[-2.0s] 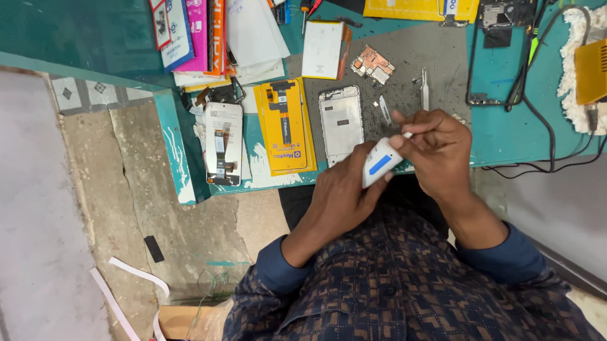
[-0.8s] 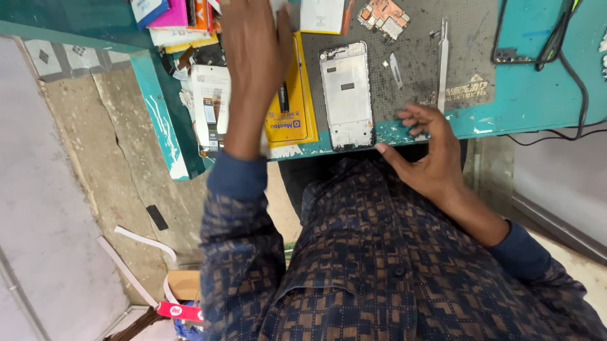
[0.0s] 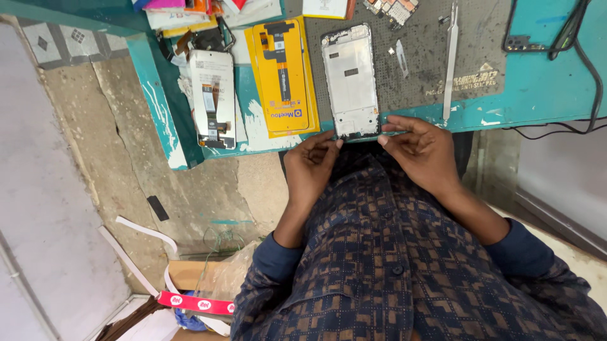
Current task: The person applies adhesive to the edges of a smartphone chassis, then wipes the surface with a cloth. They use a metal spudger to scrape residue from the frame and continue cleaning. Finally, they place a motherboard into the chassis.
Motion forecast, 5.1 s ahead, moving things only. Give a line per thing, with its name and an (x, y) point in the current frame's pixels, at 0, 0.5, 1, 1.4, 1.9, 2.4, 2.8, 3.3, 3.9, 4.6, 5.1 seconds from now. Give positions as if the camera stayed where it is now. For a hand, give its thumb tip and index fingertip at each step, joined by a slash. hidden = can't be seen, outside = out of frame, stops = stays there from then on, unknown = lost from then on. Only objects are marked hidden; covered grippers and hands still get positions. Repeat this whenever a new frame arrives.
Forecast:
black and silver phone chassis: (351, 83) (351, 74) (351, 58) (321, 90) (318, 100) (316, 102) (313, 101) (341, 99) (336, 98) (341, 106) (344, 111)
left hand: (338, 145)/(332, 132) (343, 141)/(338, 128) (348, 103)/(332, 58) (353, 105)/(336, 74) (358, 118)/(348, 91) (360, 121)/(352, 102) (359, 122)/(352, 107) (353, 120)/(283, 64) (350, 112)/(276, 63) (355, 120)/(268, 69) (361, 127)/(269, 76)
right hand: (385, 141)/(388, 119) (385, 128)/(383, 110) (410, 130)/(410, 105) (397, 141)/(402, 109) (378, 136)/(386, 116) (377, 136)/(384, 123) (374, 136)/(380, 121) (398, 131)/(386, 114) (382, 151)/(416, 93) (394, 137)/(395, 130) (387, 144)/(399, 133)

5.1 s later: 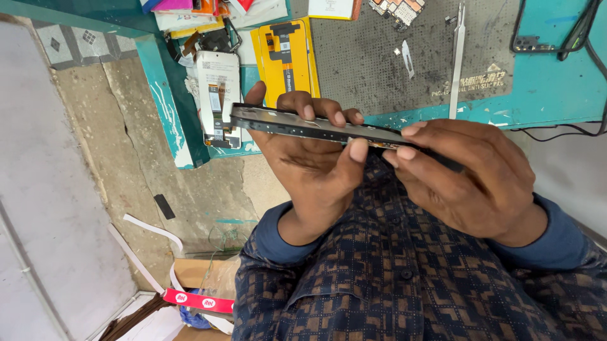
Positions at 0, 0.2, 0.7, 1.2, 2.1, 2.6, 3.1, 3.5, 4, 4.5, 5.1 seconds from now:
black and silver phone chassis: (343, 134) (346, 136) (350, 140) (355, 146) (357, 153) (355, 152) (353, 148) (347, 151) stops
left hand: (363, 144)/(267, 93) (370, 149)/(270, 94) (366, 159)/(272, 97) (384, 163)/(280, 98) (383, 182)/(279, 107) (387, 170)/(281, 108) (380, 164)/(277, 107) (377, 169)/(270, 113) (380, 171)/(274, 114) (385, 171)/(275, 117) (385, 170)/(274, 117)
right hand: (390, 160)/(403, 151) (400, 162)/(394, 155) (411, 168)/(407, 161) (403, 179)/(405, 171) (408, 184)/(406, 176) (400, 187)/(407, 177) (399, 192)/(413, 178) (409, 194)/(416, 181) (404, 188)/(407, 174) (401, 185)/(403, 175) (397, 182)/(394, 174)

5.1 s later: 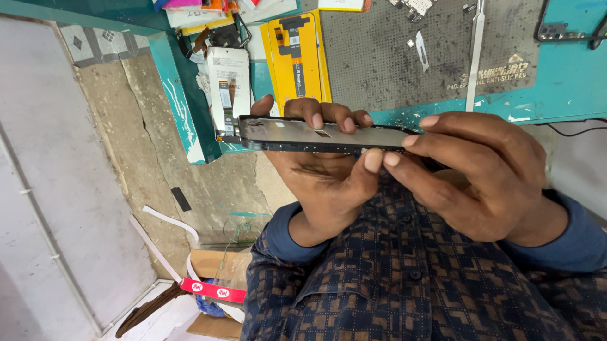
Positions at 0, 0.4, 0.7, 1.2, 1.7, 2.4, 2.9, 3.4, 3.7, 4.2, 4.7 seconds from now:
left hand: (376, 154)/(274, 104) (369, 151)/(275, 100) (370, 150)/(279, 97) (366, 149)/(278, 97) (367, 150)/(280, 94) (388, 152)/(280, 84) (381, 151)/(273, 85) (384, 154)/(273, 89) (386, 156)/(270, 96) (383, 155)/(266, 97) (386, 158)/(271, 102)
right hand: (390, 167)/(385, 158) (390, 167)/(392, 155) (389, 170)/(393, 160) (391, 161)/(378, 155) (411, 182)/(453, 182) (408, 178)/(460, 184) (428, 177)/(455, 158) (410, 180)/(420, 167) (409, 175)/(410, 161) (406, 170)/(405, 156) (401, 173)/(406, 163)

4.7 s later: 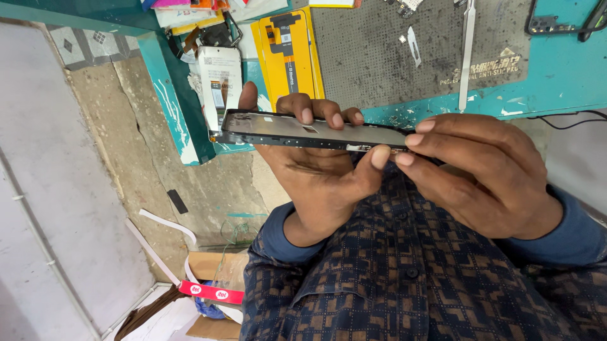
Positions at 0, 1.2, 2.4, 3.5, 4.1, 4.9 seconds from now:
black and silver phone chassis: (335, 135) (334, 130) (297, 106) (321, 93) (294, 110) (309, 107)
pale green cleaning cloth: hidden hidden hidden outside (404, 71) (386, 81)
left hand: (380, 154)/(262, 100) (378, 149)/(262, 93) (319, 115)/(262, 74) (369, 126)/(295, 61) (337, 141)/(268, 69) (360, 136)/(276, 66)
right hand: (397, 169)/(401, 158) (394, 164)/(397, 152) (453, 17)/outside outside (445, 52)/(450, 47) (402, 75)/(406, 63)

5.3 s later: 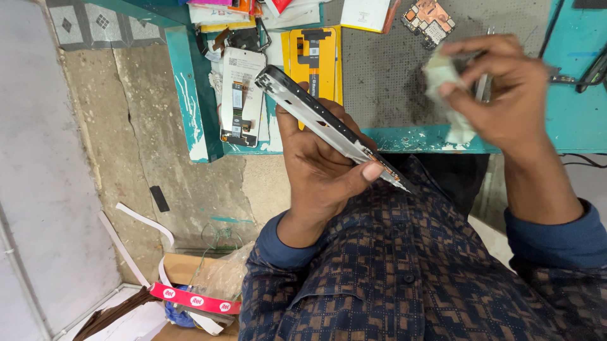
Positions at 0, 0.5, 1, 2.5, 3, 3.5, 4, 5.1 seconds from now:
black and silver phone chassis: (333, 128) (344, 129) (336, 126) (348, 149) (341, 124) (342, 118) (352, 152) (344, 142)
pale green cleaning cloth: (450, 95) (425, 153) (411, 147) (425, 160) (437, 135) (428, 133) (429, 159) (431, 149)
left hand: (377, 163)/(303, 86) (387, 164)/(298, 92) (375, 153)/(284, 92) (390, 161)/(304, 110) (379, 146)/(283, 86) (377, 136)/(285, 86) (389, 153)/(290, 112) (375, 145)/(269, 104)
right hand: (437, 89)/(453, 93) (413, 184)/(412, 171) (411, 163)/(394, 157) (416, 188)/(412, 176) (436, 164)/(433, 139) (426, 156)/(415, 136) (414, 180)/(415, 170) (424, 174)/(425, 158)

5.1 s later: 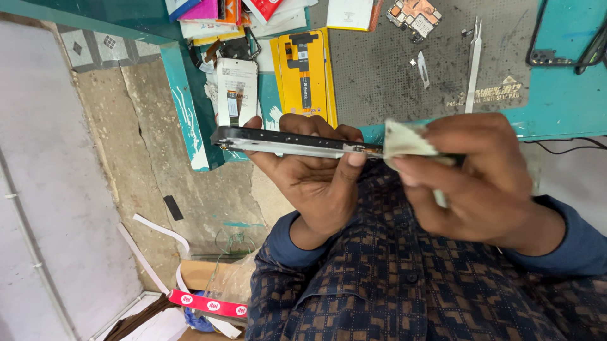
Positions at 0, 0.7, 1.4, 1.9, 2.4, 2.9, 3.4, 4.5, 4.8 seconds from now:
black and silver phone chassis: (327, 148) (326, 159) (317, 146) (322, 143) (327, 142) (325, 154) (335, 134) (327, 183) (330, 163)
pale green cleaning cloth: (414, 149) (415, 156) (430, 153) (411, 138) (429, 147) (423, 149) (449, 152) (424, 164) (427, 150)
left hand: (358, 149)/(251, 117) (366, 156)/(265, 130) (353, 145)/(255, 114) (354, 143)/(257, 113) (358, 142)/(263, 106) (361, 152)/(255, 125) (376, 152)/(298, 91) (366, 175)/(256, 159) (370, 156)/(266, 139)
right hand: (410, 174)/(408, 159) (405, 183)/(401, 170) (414, 172)/(425, 158) (408, 163)/(408, 152) (412, 185)/(421, 169) (416, 175)/(417, 161) (431, 179)/(438, 161) (406, 185)/(402, 176) (415, 173)/(415, 169)

